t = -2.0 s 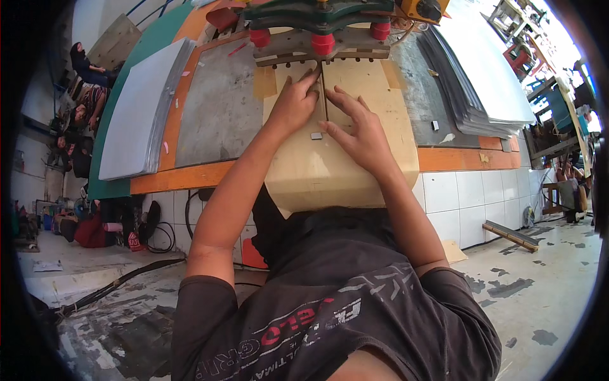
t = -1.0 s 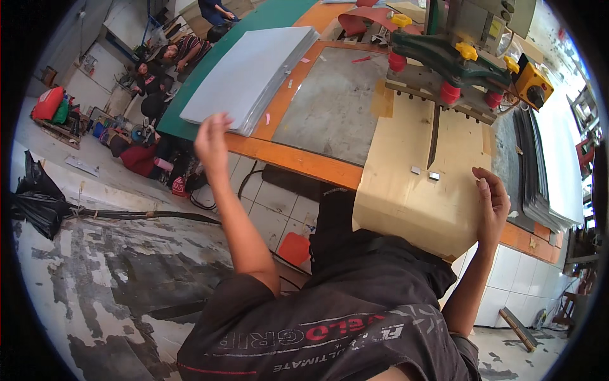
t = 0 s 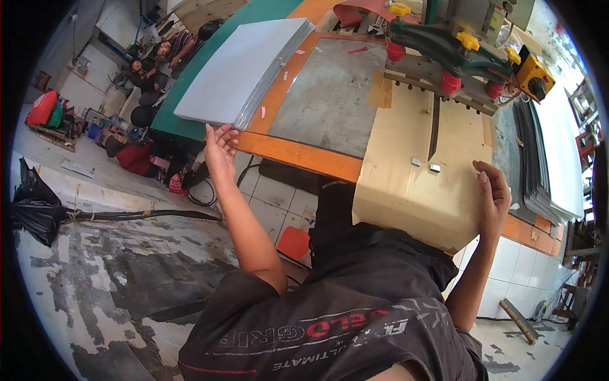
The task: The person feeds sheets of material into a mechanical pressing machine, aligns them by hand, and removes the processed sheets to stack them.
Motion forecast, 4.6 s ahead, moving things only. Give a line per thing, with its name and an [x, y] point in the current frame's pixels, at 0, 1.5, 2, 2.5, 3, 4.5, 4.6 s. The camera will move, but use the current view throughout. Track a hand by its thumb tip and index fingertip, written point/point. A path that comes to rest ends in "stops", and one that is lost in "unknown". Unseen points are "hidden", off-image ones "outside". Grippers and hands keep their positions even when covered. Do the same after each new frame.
translucent white plastic sheet: [238, 69] [238, 68] [239, 68] [238, 68] [239, 66] [223, 67] [221, 66]
left hand: [208, 124]/[228, 124] [203, 113]/[221, 115] [201, 121]/[214, 121] [199, 122]/[210, 122] [197, 117]/[211, 114] [181, 79]/[184, 75] [175, 81]/[178, 76]

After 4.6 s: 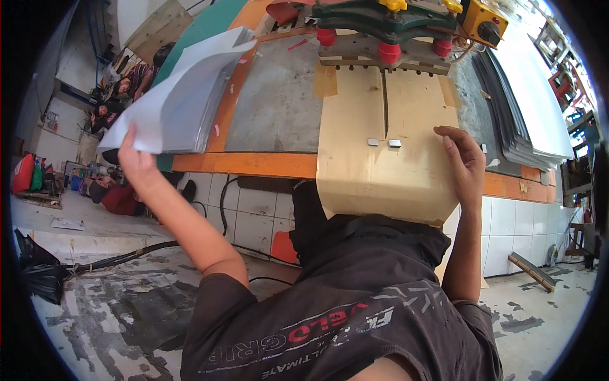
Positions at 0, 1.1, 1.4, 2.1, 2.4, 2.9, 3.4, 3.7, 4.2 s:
translucent white plastic sheet: [171, 95] [153, 204] [211, 182] [265, 150] [234, 91] [232, 75] [231, 91] [245, 160] [275, 164]
left hand: [130, 122]/[132, 116] [68, 220]/[60, 169] [112, 217]/[115, 179] [193, 175]/[195, 166] [160, 163]/[156, 151] [150, 142]/[148, 129] [133, 147]/[136, 143] [155, 154]/[157, 153] [190, 133]/[190, 131]
right hand: [447, 137]/[442, 129] [249, 216]/[237, 220] [283, 157]/[262, 138] [327, 110]/[324, 99] [328, 63]/[320, 49] [335, 43]/[325, 39] [327, 83]/[320, 69] [311, 148]/[303, 144] [346, 165]/[337, 160]

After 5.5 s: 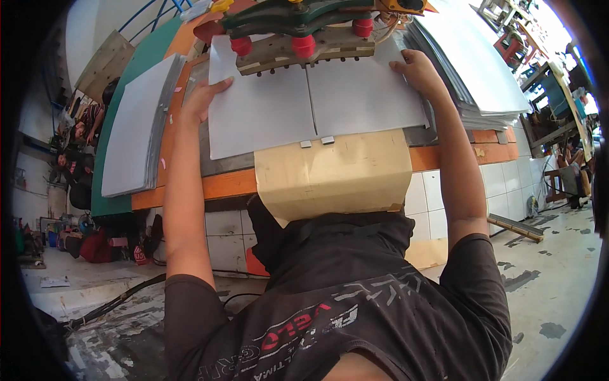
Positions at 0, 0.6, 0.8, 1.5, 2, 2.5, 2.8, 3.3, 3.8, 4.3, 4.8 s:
left hand: [231, 77]/[232, 80] [233, 77]/[235, 79] [229, 80]/[230, 82] [227, 79]/[227, 78] [227, 82]/[222, 75] [227, 81]/[224, 73] [214, 86]/[213, 80] stops
right hand: [393, 63]/[396, 61] [393, 70]/[398, 66] [392, 69]/[400, 65] [396, 67]/[403, 61] [399, 67]/[399, 62] [399, 68]/[399, 59] [399, 67]/[399, 60] [401, 68]/[401, 60] [401, 67]/[401, 59] [396, 65]/[399, 56] [396, 53]/[394, 44]

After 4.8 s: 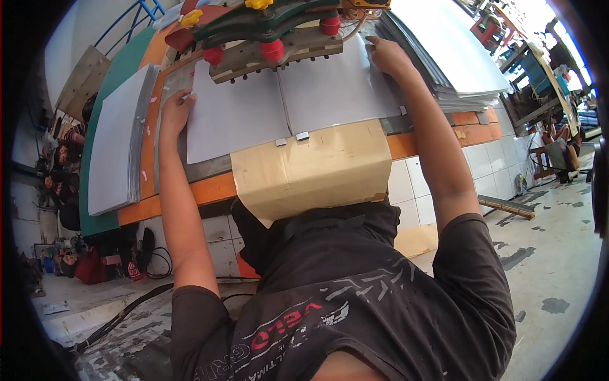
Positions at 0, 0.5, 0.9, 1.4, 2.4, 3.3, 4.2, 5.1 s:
left hand: [193, 94]/[189, 87] [193, 94]/[189, 88] [193, 93]/[190, 87] [193, 91]/[190, 85] [177, 89]/[177, 86] [107, 155]/[106, 152] stops
right hand: [368, 44]/[366, 35] [371, 42]/[354, 29] [371, 44]/[356, 27] [388, 76]/[382, 53] [328, 226]/[340, 225] [352, 209]/[363, 213] [354, 206]/[366, 211] [355, 204]/[366, 210]

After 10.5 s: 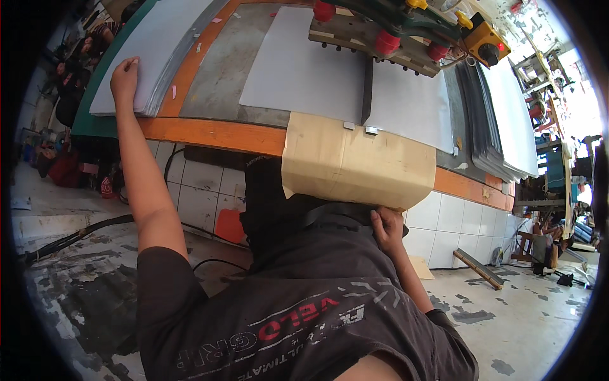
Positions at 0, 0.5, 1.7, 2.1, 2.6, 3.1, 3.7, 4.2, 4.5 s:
left hand: [134, 58]/[136, 55] [134, 58]/[136, 55] [134, 57]/[136, 55] [134, 58]/[136, 55] [132, 57]/[132, 53] [128, 60]/[128, 56] [140, 61]/[139, 55] [289, 82]/[296, 68] [341, 109]/[349, 92]
right hand: [373, 211]/[378, 219] [373, 210]/[379, 219] [373, 210]/[378, 219] [373, 210]/[378, 219] [372, 211]/[377, 220] [387, 236]/[385, 220] [390, 123]/[390, 107] [387, 123]/[385, 111] [386, 122]/[386, 111]

